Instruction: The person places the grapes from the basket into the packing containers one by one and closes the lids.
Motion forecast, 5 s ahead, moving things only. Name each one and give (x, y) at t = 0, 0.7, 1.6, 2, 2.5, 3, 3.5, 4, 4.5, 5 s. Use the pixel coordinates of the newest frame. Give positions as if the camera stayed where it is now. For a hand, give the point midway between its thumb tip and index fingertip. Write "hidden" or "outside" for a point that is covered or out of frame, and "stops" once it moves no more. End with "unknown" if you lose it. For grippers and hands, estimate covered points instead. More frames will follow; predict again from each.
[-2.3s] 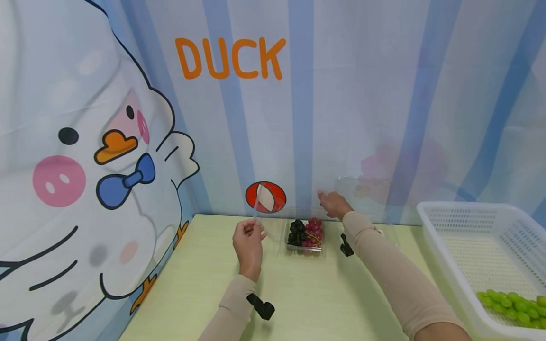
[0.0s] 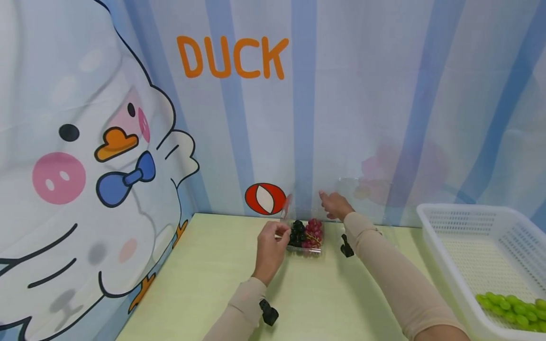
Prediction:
left hand: (288, 226) (299, 234) (304, 237) (304, 237) (305, 237) (305, 237) (309, 235) (311, 229) (313, 226) (312, 225)

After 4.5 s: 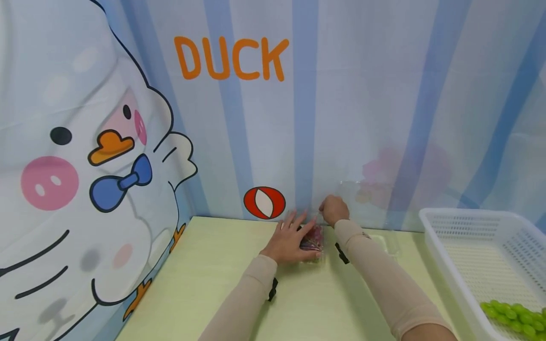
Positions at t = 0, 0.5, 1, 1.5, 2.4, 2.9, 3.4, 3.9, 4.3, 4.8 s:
right hand: (317, 206) (317, 206) (317, 207) (316, 206) (317, 207) (318, 212) (321, 224) (321, 232) stops

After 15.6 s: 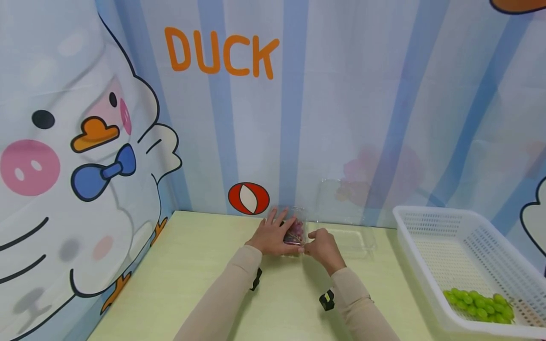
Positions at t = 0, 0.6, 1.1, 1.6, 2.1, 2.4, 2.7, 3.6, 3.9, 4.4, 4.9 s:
right hand: (302, 236) (302, 235) (305, 231) (314, 222) (331, 223) (341, 224) (351, 225) (398, 237) (413, 243) (433, 254) (441, 261)

